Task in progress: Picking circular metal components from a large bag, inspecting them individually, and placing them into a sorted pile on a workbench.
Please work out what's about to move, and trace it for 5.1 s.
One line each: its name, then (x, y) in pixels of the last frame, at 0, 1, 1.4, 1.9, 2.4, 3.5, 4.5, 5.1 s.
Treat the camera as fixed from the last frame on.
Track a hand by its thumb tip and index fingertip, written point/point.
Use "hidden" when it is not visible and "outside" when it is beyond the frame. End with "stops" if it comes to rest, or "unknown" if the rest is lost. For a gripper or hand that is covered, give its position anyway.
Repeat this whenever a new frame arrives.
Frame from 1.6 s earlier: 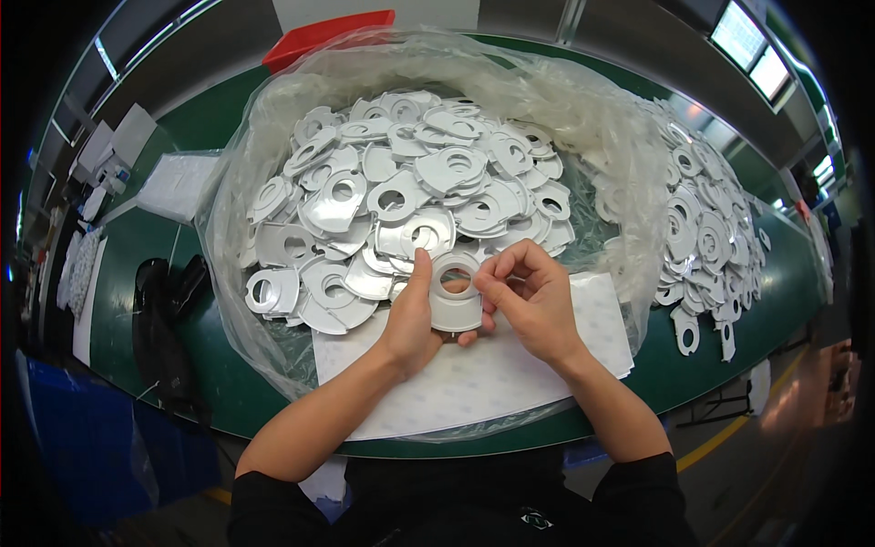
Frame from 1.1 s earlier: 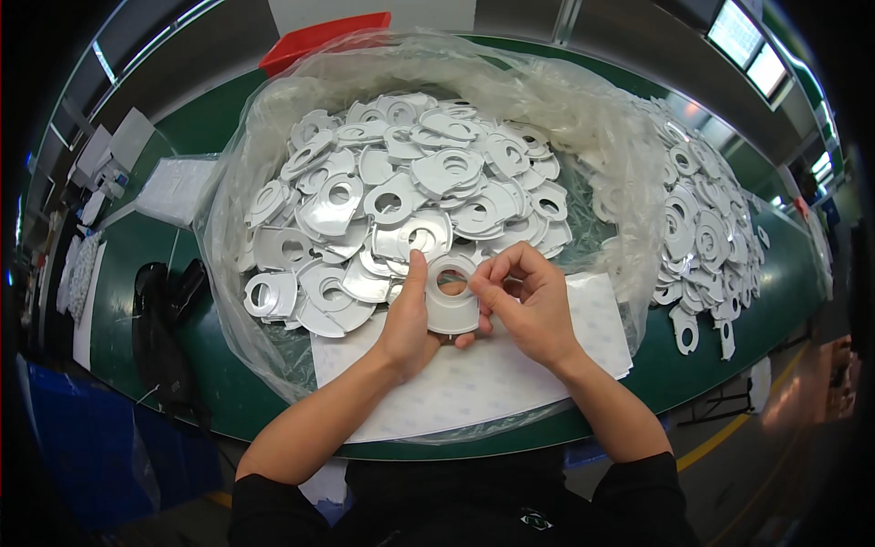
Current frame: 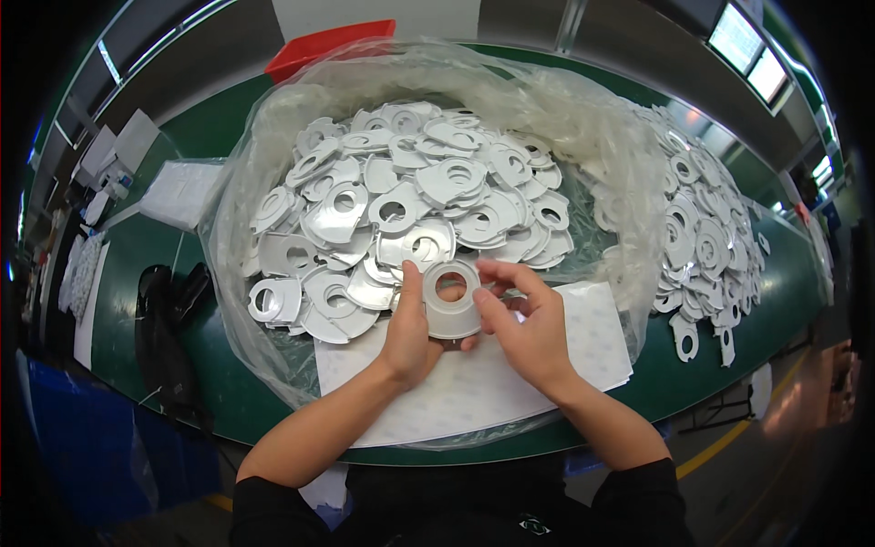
white metal plate with round hole: (453, 302) (467, 318) (464, 319) (696, 182) stops
white metal plate with round hole: (396, 209) (396, 209) (396, 209) (403, 209) (348, 204) (472, 301) stops
translucent ring sticker: (451, 286) (468, 301) (465, 301) hidden hidden hidden hidden hidden
translucent ring sticker: hidden hidden hidden hidden hidden (490, 279) (469, 286) (467, 284)
left hand: (402, 258)/(476, 277) (422, 258)/(488, 296) (429, 253)/(491, 301) (405, 239)/(401, 218) (372, 204)/(364, 224) (433, 259)/(493, 284) (432, 259)/(494, 290) (425, 260)/(478, 285)
right hand: (483, 296)/(483, 267) (478, 317)/(508, 307) (494, 290)/(505, 300) (672, 205)/(665, 190) (450, 420)/(443, 396) (516, 276)/(527, 264) (491, 286)/(501, 276) (513, 299)/(495, 275)

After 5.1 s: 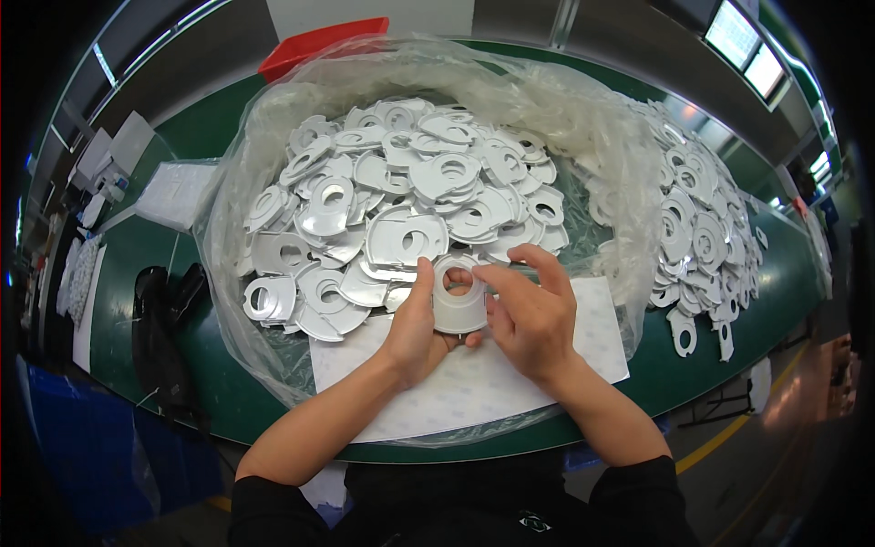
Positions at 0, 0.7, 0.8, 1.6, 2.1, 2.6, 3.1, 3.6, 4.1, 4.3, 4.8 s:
white metal plate with round hole: (459, 297) (470, 311) (470, 313) (464, 318) (684, 163) hidden hidden hidden hidden hidden hidden
white metal plate with round hole: (406, 238) (406, 238) (406, 238) (406, 238) (406, 238) (413, 234) (420, 274) (413, 271) (414, 267) (421, 266) (445, 293)
translucent ring sticker: (458, 280) (472, 296) (474, 298) (469, 301) (686, 157) hidden hidden hidden hidden hidden hidden
left hand: (416, 257)/(470, 281) (425, 264)/(494, 298) (428, 265)/(497, 298) (422, 252)/(483, 309) (449, 283)/(453, 236) (412, 251)/(414, 200) (375, 249)/(434, 243) (367, 250)/(420, 239) (371, 247)/(425, 235) (378, 246)/(435, 234) (406, 253)/(470, 272)
right hand: (505, 294)/(485, 270) (489, 281)/(491, 284) (485, 281)/(495, 291) (490, 290)/(498, 292) (683, 201)/(671, 195) (443, 354)/(443, 324) (457, 349)/(460, 321) (462, 349)/(461, 314) (462, 360)/(465, 346) (472, 404)/(478, 395) (481, 277)/(482, 281)

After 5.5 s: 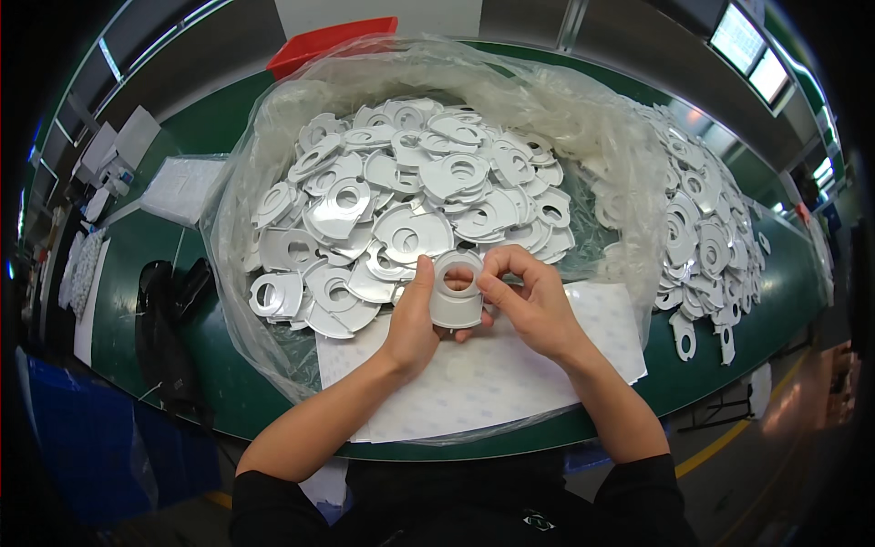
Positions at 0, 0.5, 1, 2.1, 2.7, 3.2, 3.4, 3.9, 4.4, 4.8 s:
white metal plate with round hole: (457, 293) (457, 294) (457, 294) (473, 316) (466, 316) (692, 180) hidden hidden hidden hidden
white metal plate with round hole: (416, 232) (416, 232) (416, 232) (416, 232) (416, 232) (416, 232) (421, 236) (397, 235) (446, 279) (450, 280)
translucent ring sticker: (459, 275) (458, 276) (456, 277) (478, 300) (473, 299) hidden hidden hidden hidden hidden
left hand: (416, 253)/(478, 279) (416, 254)/(477, 282) (460, 277)/(469, 284) (437, 265)/(492, 279) (423, 245)/(495, 282) (442, 269)/(437, 233) (414, 260)/(411, 231) (414, 237)/(395, 234) (402, 239)/(452, 256) (410, 245)/(467, 259)

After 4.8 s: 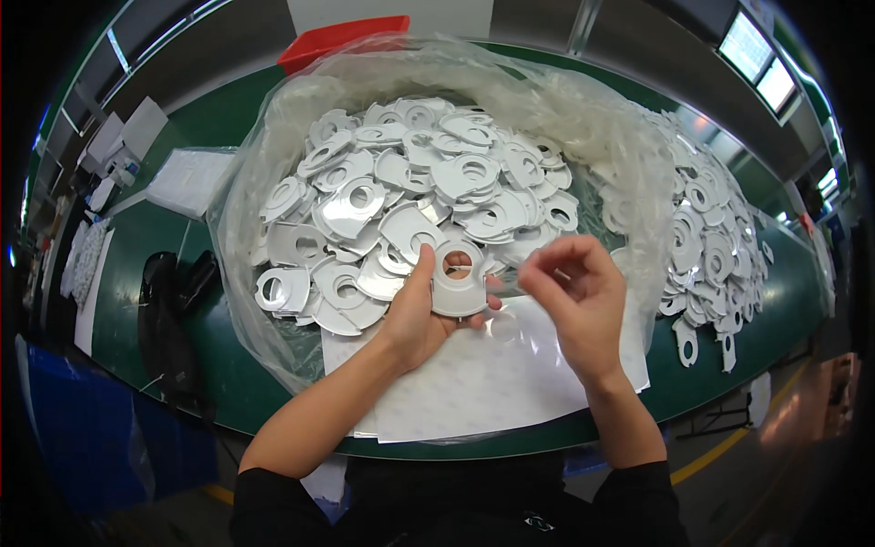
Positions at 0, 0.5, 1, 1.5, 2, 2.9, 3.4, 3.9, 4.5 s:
white metal plate with round hole: (458, 280) (462, 289) (464, 288) (462, 289) (463, 289) (478, 306) (477, 307) (476, 319) (712, 179)
white metal plate with round hole: (412, 231) (412, 231) (412, 231) (412, 231) (412, 231) (412, 231) (412, 231) (412, 231) (425, 243)
translucent ring sticker: (507, 280) (463, 269) (462, 271) (460, 271) (457, 271) (475, 290) (479, 290) (480, 304) hidden
left hand: (419, 244)/(476, 260) (424, 246)/(484, 271) (425, 244)/(483, 272) (423, 244)/(479, 272) (466, 273)/(474, 269) (479, 283)/(491, 269) (433, 246)/(492, 264) (448, 245)/(501, 286) (441, 265)/(434, 234)
right hand: (520, 285)/(534, 262) (486, 273)/(493, 259) (484, 273)/(491, 260) (481, 276)/(488, 263) (496, 282)/(494, 262) (498, 276)/(502, 280) (490, 297)/(518, 289) (494, 286)/(513, 298) (703, 203)/(686, 195)

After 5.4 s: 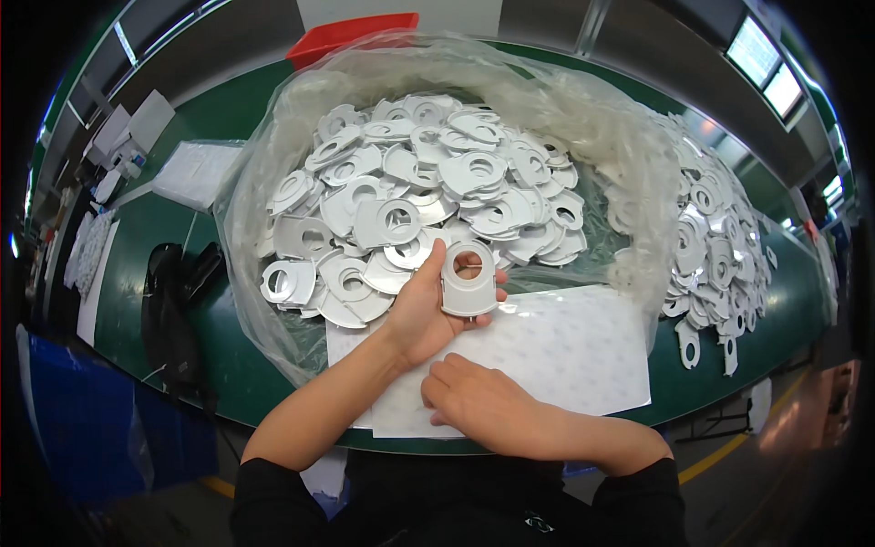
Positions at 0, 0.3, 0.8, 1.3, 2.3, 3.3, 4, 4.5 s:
white metal plate with round hole: (468, 282) (471, 277) (472, 285) (473, 286) (471, 285) (482, 304) (476, 315) hidden
translucent ring sticker: hidden hidden (476, 266) (474, 267) (472, 267) (489, 287) (485, 302) hidden
left hand: (436, 243)/(482, 264) (438, 239)/(493, 257) (440, 243)/(497, 270) (440, 245)/(493, 273) (436, 244)/(486, 274) (446, 249)/(505, 296) (456, 244)/(495, 313) (405, 244)/(406, 199)
right hand: (438, 415)/(444, 401) (470, 446)/(478, 435) (501, 269)/(502, 272) (494, 270)/(496, 273) (495, 272)/(504, 258) (484, 289)/(520, 288) (500, 283)/(511, 293) (718, 209)/(711, 194)

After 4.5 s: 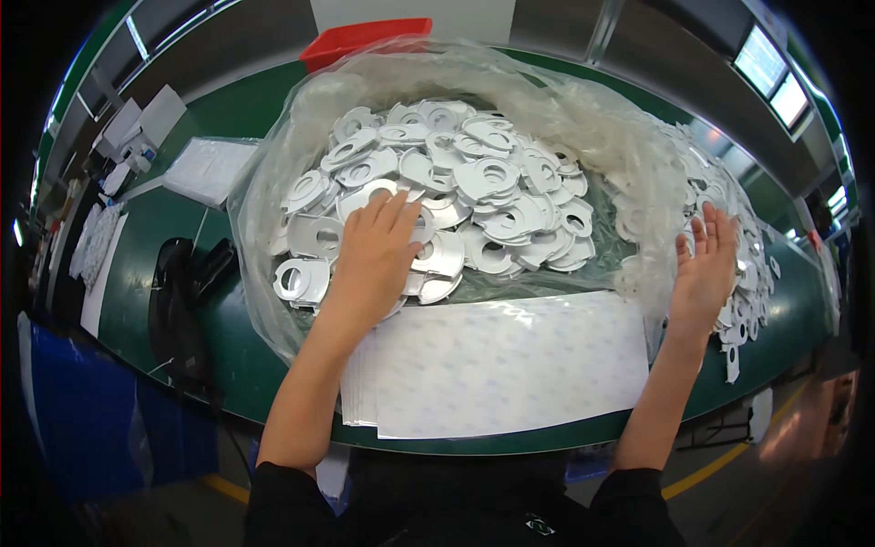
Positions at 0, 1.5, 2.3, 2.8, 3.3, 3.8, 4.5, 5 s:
white metal plate with round hole: (407, 223) (454, 270) (476, 297) (476, 298) (475, 299) (475, 297) (485, 304) (488, 311)
translucent ring sticker: hidden hidden (481, 280) (479, 281) (476, 281) (475, 280) (486, 288) (493, 294)
left hand: (416, 248)/(418, 204) (412, 237)/(463, 230) (438, 251)/(502, 277) (441, 253)/(500, 285) (439, 253)/(498, 285) (435, 251)/(490, 282) (448, 259)/(511, 294) (455, 261)/(513, 302)
right hand: (720, 219)/(714, 204) (471, 363)/(481, 336) (510, 280)/(510, 286) unknown

